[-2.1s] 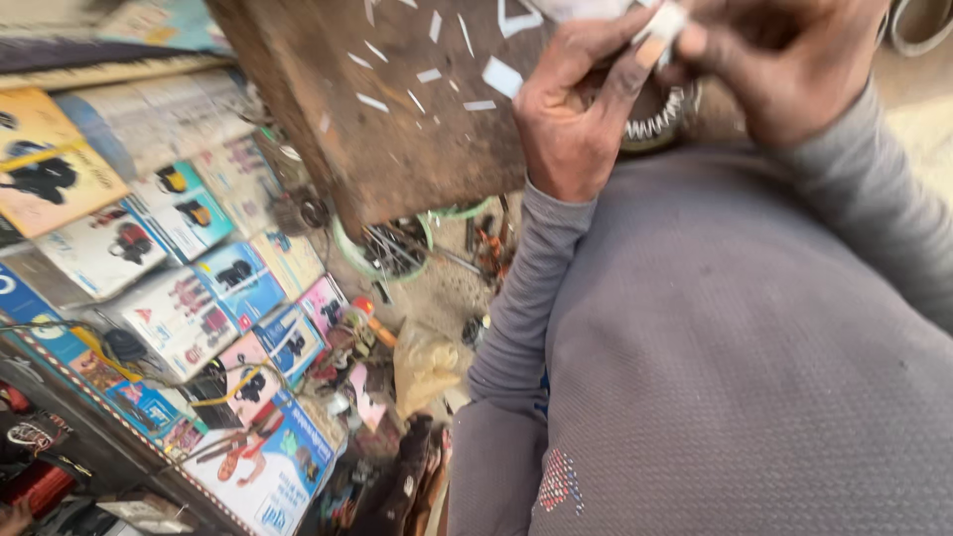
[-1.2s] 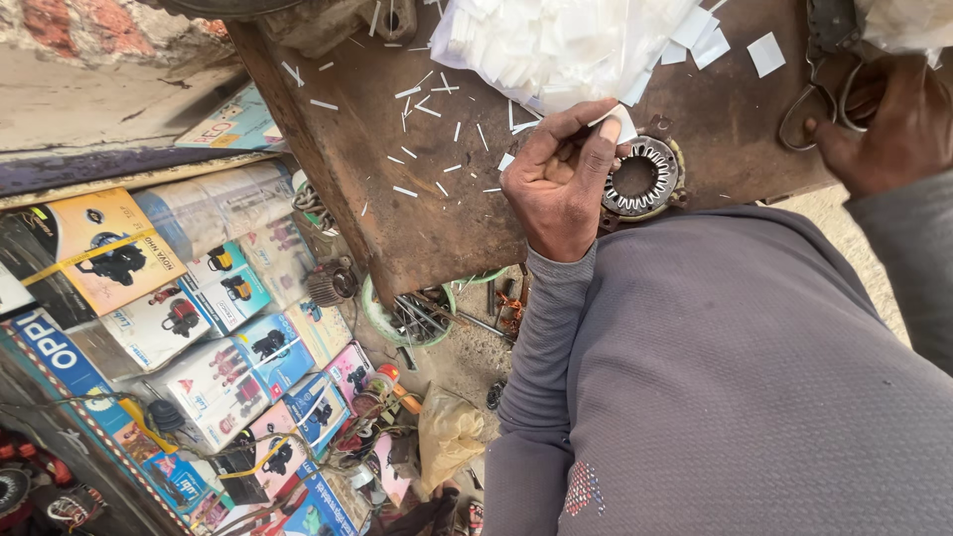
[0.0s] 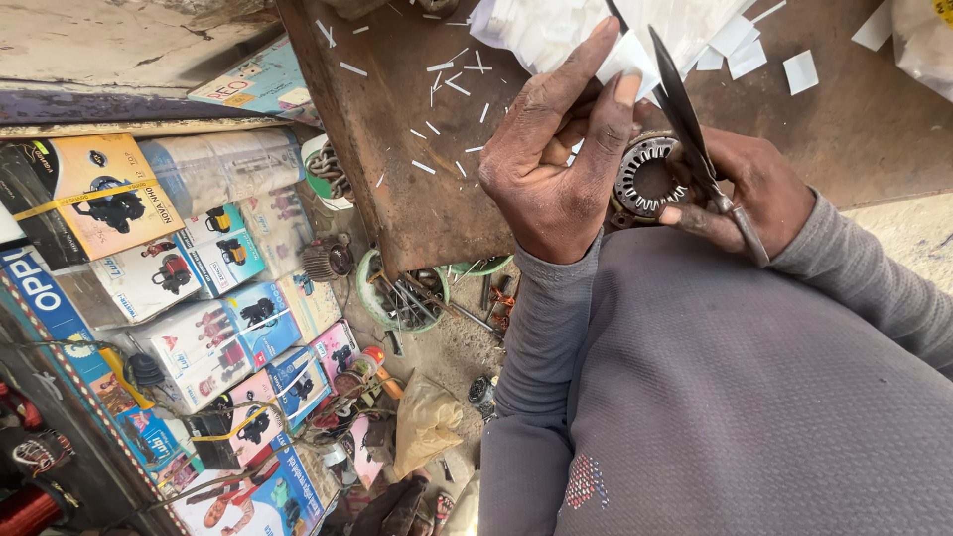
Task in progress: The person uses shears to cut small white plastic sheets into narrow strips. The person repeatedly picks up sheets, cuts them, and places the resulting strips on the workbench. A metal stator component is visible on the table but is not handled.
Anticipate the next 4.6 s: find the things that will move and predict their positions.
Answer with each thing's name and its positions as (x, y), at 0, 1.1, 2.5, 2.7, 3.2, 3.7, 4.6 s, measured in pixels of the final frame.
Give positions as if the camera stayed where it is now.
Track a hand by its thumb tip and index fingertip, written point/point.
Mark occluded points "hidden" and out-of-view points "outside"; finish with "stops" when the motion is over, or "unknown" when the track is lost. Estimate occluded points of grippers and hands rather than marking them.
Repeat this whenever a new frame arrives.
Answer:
small white plastic sheet: (628, 63) (622, 62) (630, 69) (630, 68) (626, 73) (646, 74) (657, 74)
left hand: (626, 88)/(599, 52) (622, 90)/(595, 53) (630, 95)/(600, 57) (630, 96)/(600, 59) (629, 99)/(599, 61) (655, 102)/(626, 62) (654, 99)/(633, 59)
right hand: (661, 221)/(657, 150) (662, 209)/(664, 177) (660, 219)/(656, 176) (660, 219)/(655, 174) (660, 206)/(661, 185) (660, 216)/(680, 192) (667, 180)/(700, 202)

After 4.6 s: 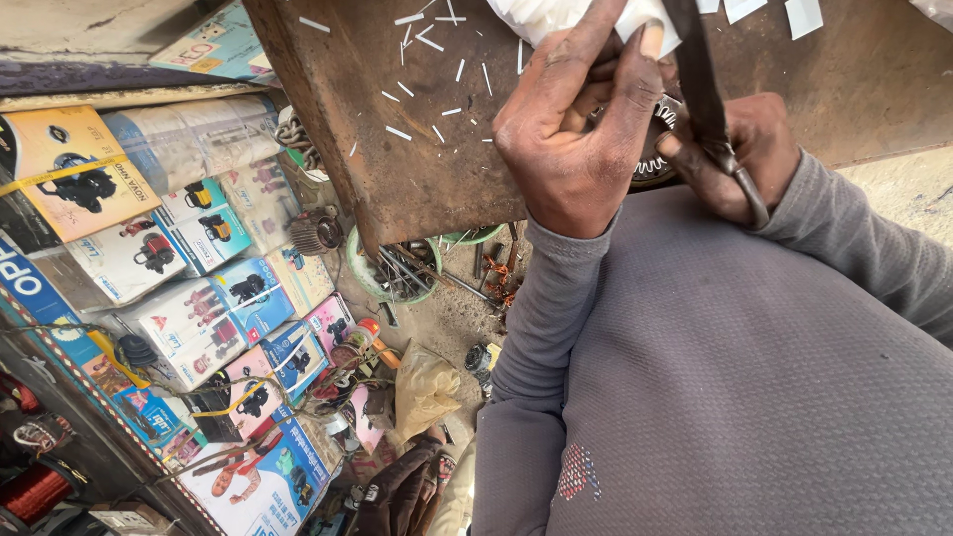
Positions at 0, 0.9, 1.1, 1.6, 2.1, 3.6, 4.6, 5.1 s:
large metal shears: (709, 119) (678, 128) (678, 124) (674, 126) (680, 131) (681, 128) (680, 130) (670, 135)
small white plastic sheet: (645, 21) (581, 33) (583, 36) (585, 37) (587, 37) (606, 39) (603, 43) (598, 58)
left hand: (642, 51)/(617, 5) (582, 61)/(549, 24) (581, 64)/(548, 27) (586, 68)/(550, 30) (588, 67)/(551, 29) (610, 68)/(577, 34) (605, 72)/(575, 37) (608, 86)/(569, 41)
right hand: (662, 143)/(698, 165) (641, 177)/(646, 149) (648, 170)/(677, 170) (639, 193)/(643, 151) (640, 186)/(642, 157) (638, 193)/(669, 158) (640, 196)/(651, 162) (629, 200)/(649, 161)

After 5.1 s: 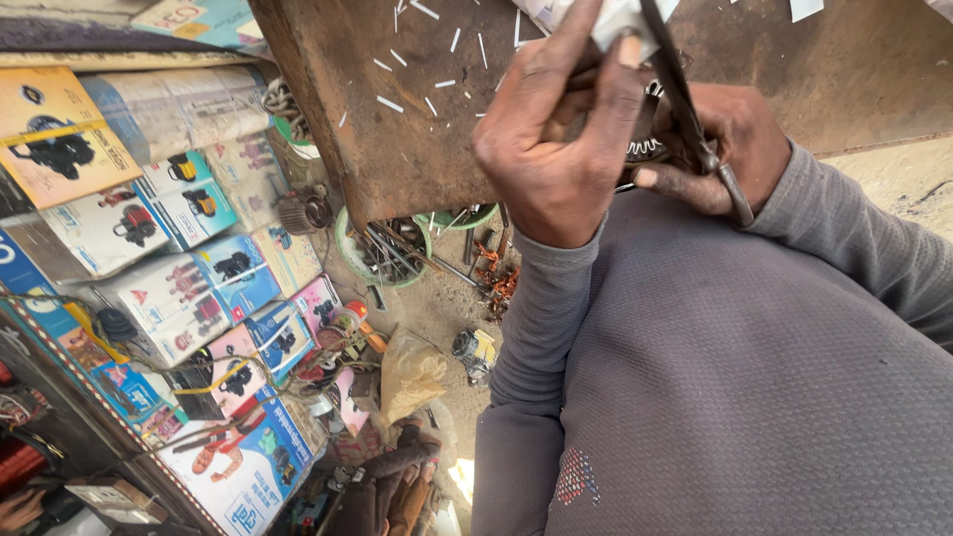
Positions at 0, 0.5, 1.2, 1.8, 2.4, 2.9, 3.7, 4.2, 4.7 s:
large metal shears: (686, 116) (687, 116) (775, 95) (867, 79) (828, 69) (821, 78) stops
small white plastic sheet: (621, 24) (626, 40) (475, 102) (482, 93) (554, 131) (641, 136) (652, 124) (656, 174) (647, 203)
left hand: (629, 56)/(590, 3) (633, 69)/(597, 27) (477, 113)/(448, 85) (481, 103)/(467, 93) (549, 140)/(531, 107) (616, 137)/(628, 117) (631, 136)/(629, 125) (631, 183)/(633, 170) (659, 222)/(651, 183)
right hand: (637, 185)/(659, 144) (641, 160)/(656, 148) (715, 124)/(754, 136) (827, 113)/(860, 98) (815, 105)/(862, 58) (662, 118)/(658, 105) (673, 117)/(673, 98) (681, 182)/(667, 157) (676, 202)/(665, 166)

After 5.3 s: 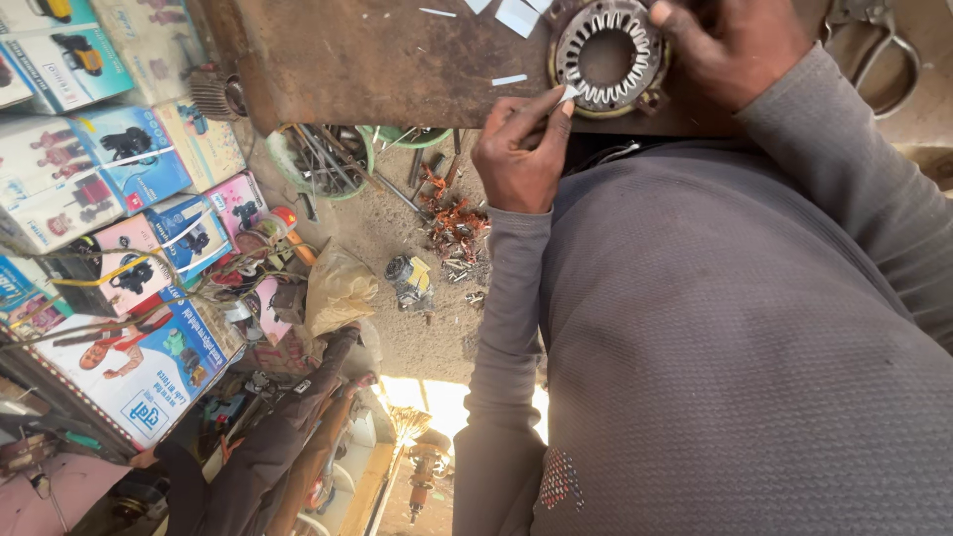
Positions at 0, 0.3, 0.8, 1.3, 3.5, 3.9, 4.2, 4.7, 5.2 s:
round metal stator: (608, 58) (629, 57) (658, 46) (638, 53) hidden hidden (633, 49) (621, 53) (629, 56)
small white plastic sheet: (570, 92) (583, 89) (618, 69) (614, 76) (621, 47) (619, 44) hidden hidden hidden
left hand: (567, 106)/(559, 88) (579, 102)/(570, 83) (607, 88)/(603, 65) (612, 84)/(606, 64) (610, 54)/(605, 39) (607, 55)/(601, 43) (577, 108)/(594, 60) (622, 109)/(602, 79) (634, 108)/(604, 72)
right hand: (670, 21)/(675, 14) (697, 25)/(710, 7) (709, 45)/(714, 38) (702, 46)/(708, 36) unknown

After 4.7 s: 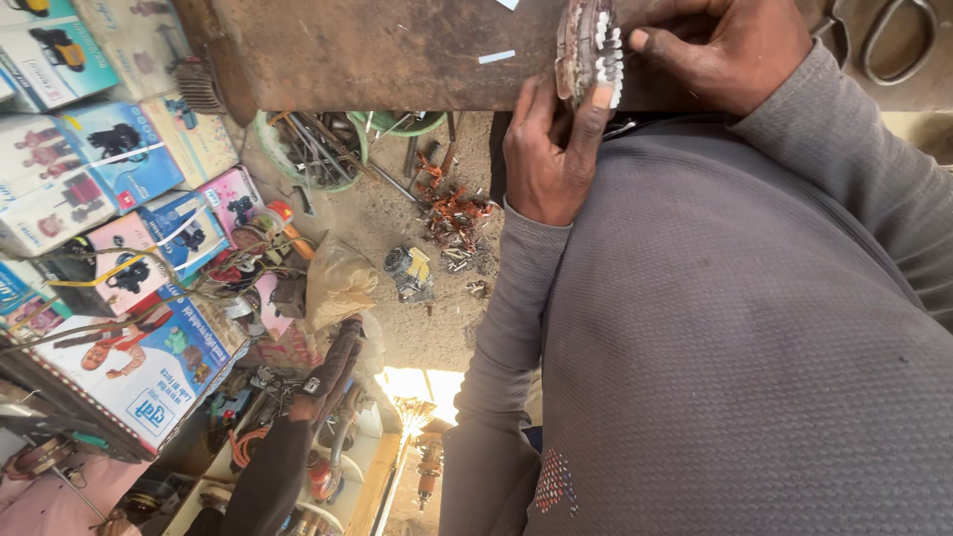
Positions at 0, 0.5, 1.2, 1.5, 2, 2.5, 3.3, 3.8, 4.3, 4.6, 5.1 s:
left hand: (598, 108)/(578, 76) (609, 106)/(580, 69) (598, 108)/(582, 75) (596, 106)/(582, 72) (601, 106)/(585, 74) (599, 106)/(583, 77) (579, 99)/(566, 64) (584, 96)/(569, 62) (593, 102)/(575, 66) (585, 103)/(569, 67) (601, 104)/(579, 62)
right hand: (642, 41)/(640, 20) (617, 48)/(626, 37) (618, 50)/(612, 49) (618, 51)/(609, 53) (615, 58)/(610, 52) (613, 53)/(612, 61) (611, 39)/(609, 42) (606, 38)/(604, 42) (605, 47)/(594, 51) (608, 43)/(604, 38) (614, 44)/(611, 17)

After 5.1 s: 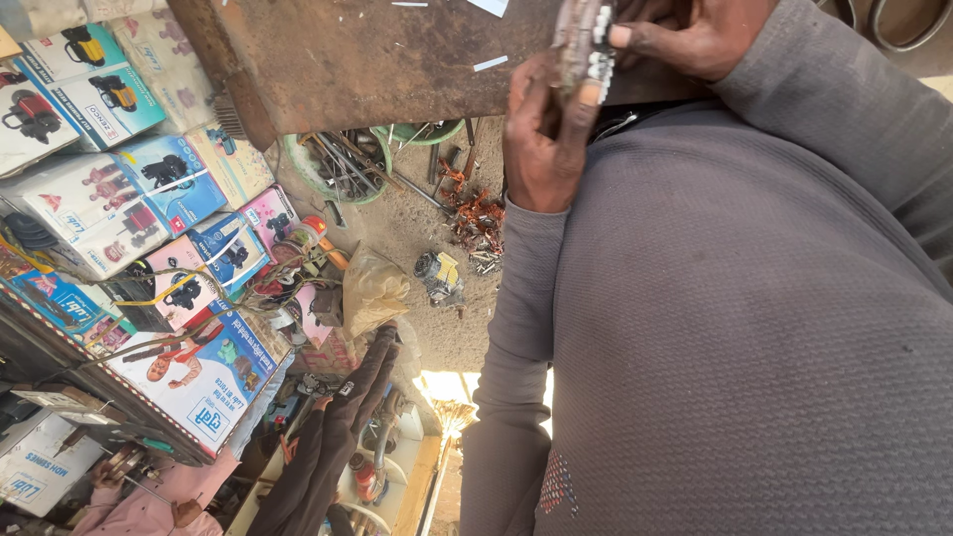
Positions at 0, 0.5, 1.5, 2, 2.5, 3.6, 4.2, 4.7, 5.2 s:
round metal stator: (584, 48) (653, 38) (719, 10) (687, 13) outside stops
small white plastic sheet: hidden hidden outside outside (522, 30) (537, 70) (539, 90) (534, 69) (534, 66)
left hand: (597, 101)/(577, 56) (599, 53)/(594, 18) (648, 22)/(640, 17) (509, 26)/outside (510, 40)/(508, 29) (513, 86)/(516, 58) (517, 95)/(516, 79) (517, 84)/(512, 60) (522, 82)/(512, 54)
right hand: (608, 37)/(605, 8) (658, 43)/(649, 16) (724, 14)/outside outside outside (572, 52)/(556, 43) (581, 78)/(564, 64) (566, 68)/(565, 56) (566, 59)/(564, 42)

